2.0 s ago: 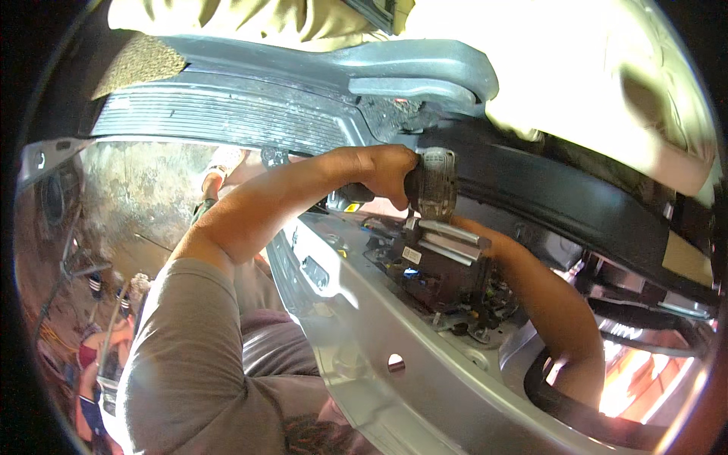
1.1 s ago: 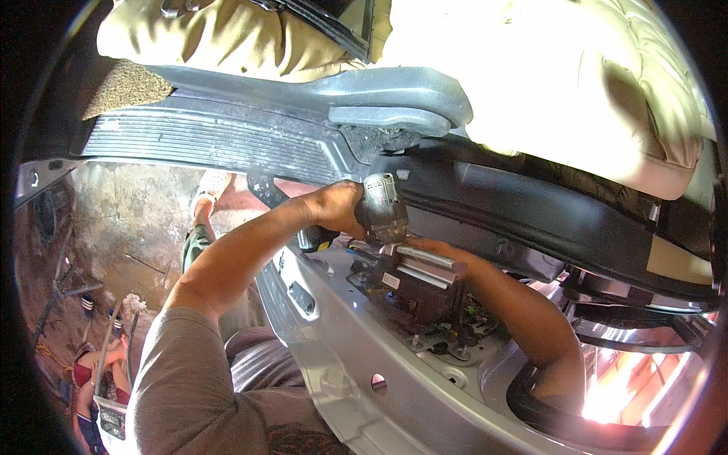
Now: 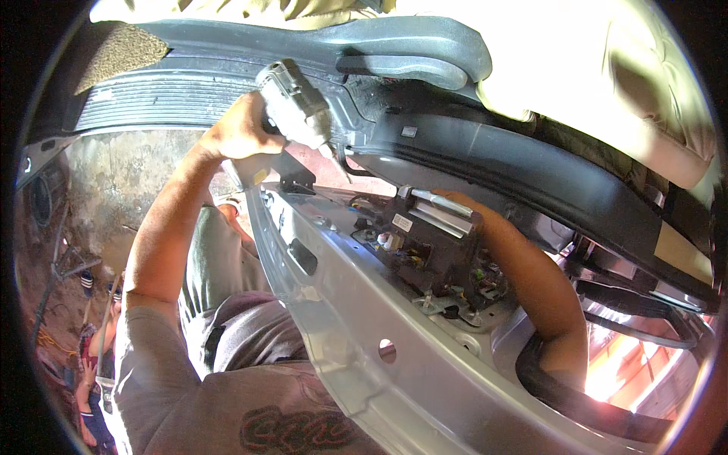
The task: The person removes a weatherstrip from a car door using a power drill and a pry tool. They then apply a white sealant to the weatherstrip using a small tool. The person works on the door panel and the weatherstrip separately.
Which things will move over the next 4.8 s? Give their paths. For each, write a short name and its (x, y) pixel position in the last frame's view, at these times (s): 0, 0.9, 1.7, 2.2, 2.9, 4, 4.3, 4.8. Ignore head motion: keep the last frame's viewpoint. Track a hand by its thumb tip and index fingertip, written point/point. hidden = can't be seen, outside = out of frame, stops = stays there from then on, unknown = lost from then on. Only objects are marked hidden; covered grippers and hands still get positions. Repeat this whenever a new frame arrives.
cordless power drill: (293, 105) (166, 156) (106, 47) (123, 37) (101, 33) (101, 33) (101, 33) hidden
left hand: (277, 139)/(274, 126) (174, 193)/(163, 171) (121, 40)/(119, 46) (127, 44)/(121, 47) unknown
right hand: (417, 222)/(407, 209) (477, 203)/(453, 197) (527, 309)/(523, 305) (528, 291)/(524, 286) (535, 265)/(537, 257) (537, 303)/(534, 296) (537, 301)/(532, 295) (538, 314)/(530, 308)

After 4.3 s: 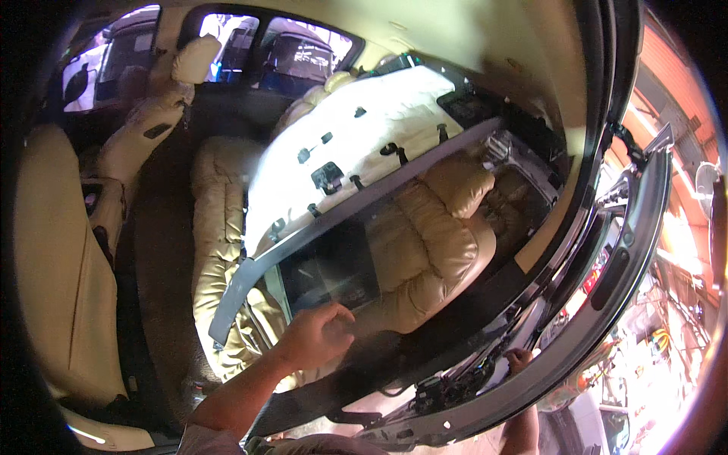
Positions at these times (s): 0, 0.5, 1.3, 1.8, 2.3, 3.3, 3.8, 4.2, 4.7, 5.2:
left hand: (350, 339)/(347, 320) (348, 414)/(350, 401) (426, 417)/(436, 368) (431, 411)/(446, 372) (432, 402)/(453, 370) (434, 399)/(449, 382) (434, 400)/(455, 384) stops

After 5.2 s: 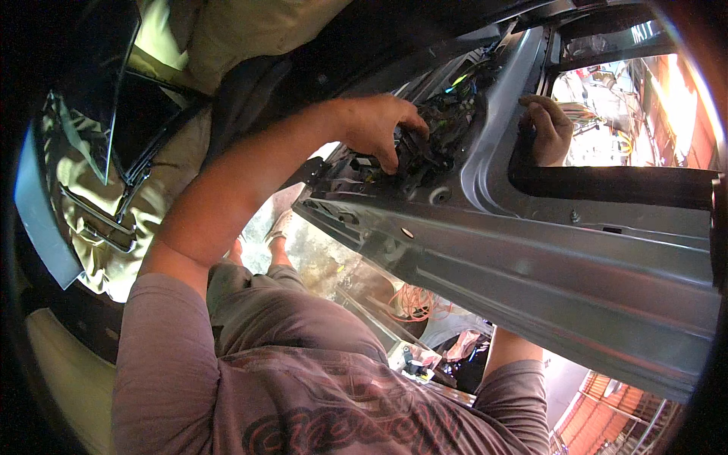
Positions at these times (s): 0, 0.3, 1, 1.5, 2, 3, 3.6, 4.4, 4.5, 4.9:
left hand: (384, 168)/(420, 133) (387, 174)/(419, 139) (392, 181)/(424, 141) (412, 161)/(437, 131) (411, 144)/(391, 110) (393, 120)/(393, 140) (390, 117)/(386, 132) (290, 193)/(285, 195) (282, 215)/(275, 213) (239, 235)/(229, 224)
right hand: (531, 104)/(521, 100) (533, 107)/(524, 102) (534, 105)/(524, 101) (536, 109)/(531, 108) (534, 106)/(523, 104) (526, 103)/(516, 101) (528, 105)/(517, 103) (526, 105)/(516, 103) (526, 103)/(515, 101) (518, 94)/(508, 93)

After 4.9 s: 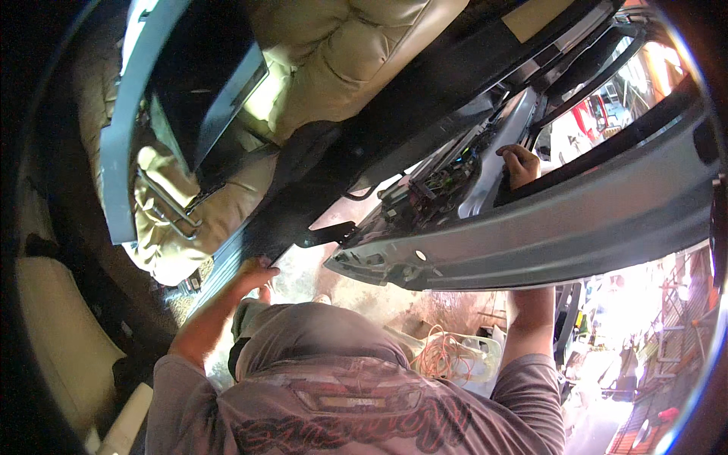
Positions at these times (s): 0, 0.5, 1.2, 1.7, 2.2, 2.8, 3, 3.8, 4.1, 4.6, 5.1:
black rubber weatherstrip: hidden hidden hidden hidden hidden hidden (417, 441) (419, 444) (414, 447) outside outside
left hand: (279, 271)/(270, 262) (272, 307)/(255, 301) (338, 302)/(354, 304) (236, 279)/(241, 278) (177, 216)/(177, 207) (148, 247)/(147, 237) (254, 285)/(255, 277) (384, 313)/(383, 304) (369, 310)/(368, 299) (384, 322)/(384, 314) (391, 335)/(393, 325)
right hand: (507, 152)/(500, 153) (511, 210)/(504, 208) (346, 324)/(339, 311) (309, 317)/(300, 300) (357, 328)/(355, 320) (349, 326)/(349, 318) (362, 337)/(359, 331) (402, 435)/(399, 441) (401, 440)/(398, 442) outside outside

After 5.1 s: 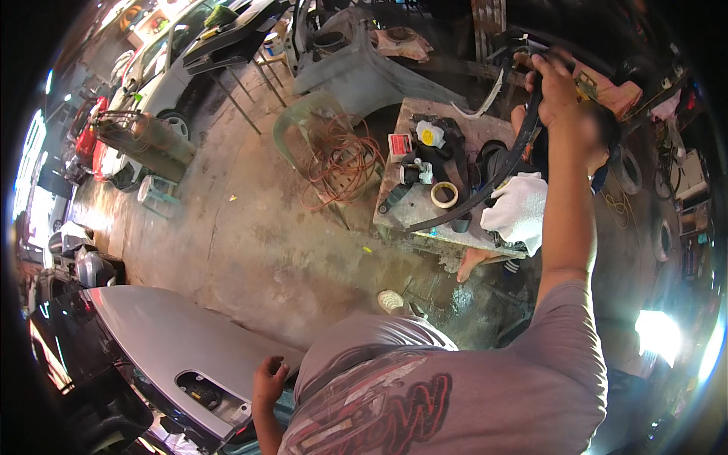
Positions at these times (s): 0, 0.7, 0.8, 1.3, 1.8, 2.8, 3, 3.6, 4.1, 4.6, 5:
black rubber weatherstrip: (535, 91) hidden hidden hidden (43, 304) (169, 296) (175, 291) (205, 319) (196, 327) (172, 324) (179, 340)
left hand: (287, 365)/(282, 358) (282, 353)/(273, 343) (250, 344)/(235, 330) (54, 308)/(47, 263) (82, 379)/(91, 361) (183, 290)/(193, 283) (191, 288)/(202, 281) (189, 287)/(200, 281) (173, 292)/(182, 286) (138, 306)/(153, 297) (145, 308)/(157, 303)

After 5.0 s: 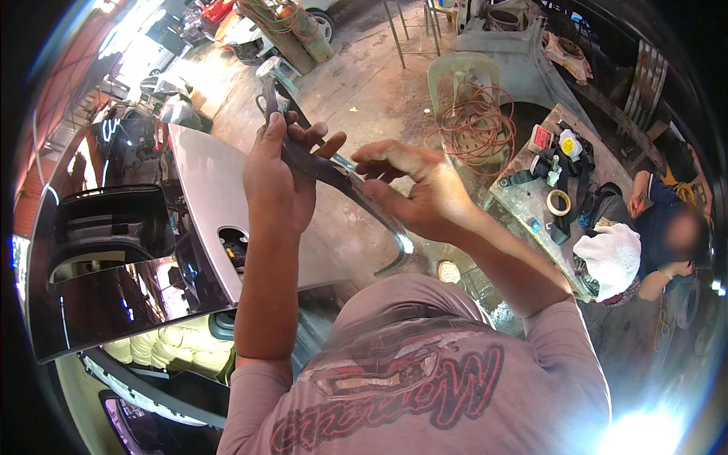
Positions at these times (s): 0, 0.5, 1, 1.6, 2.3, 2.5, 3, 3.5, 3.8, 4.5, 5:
black rubber weatherstrip: (301, 158) (301, 169) (308, 169) (306, 174) (304, 170) (302, 168) (303, 167) (301, 169) (299, 170) (301, 171) (307, 173)
left hand: (272, 118)/(290, 120) (269, 126)/(294, 125) (279, 124)/(308, 123) (276, 129)/(306, 127) (276, 130)/(302, 128) (271, 134)/(294, 130) (271, 136)/(288, 132) (269, 137)/(289, 134) (267, 138)/(287, 134) (268, 140)/(285, 136) (269, 141)/(292, 130)
right hand: (369, 188)/(361, 164) (349, 212)/(347, 187) (357, 215)/(355, 190) (355, 216)/(348, 191) (356, 212)/(349, 189) (354, 206)/(345, 183) (353, 204)/(342, 178) (352, 204)/(340, 181) (353, 206)/(343, 179) (355, 206)/(343, 175) (358, 185)/(355, 186)

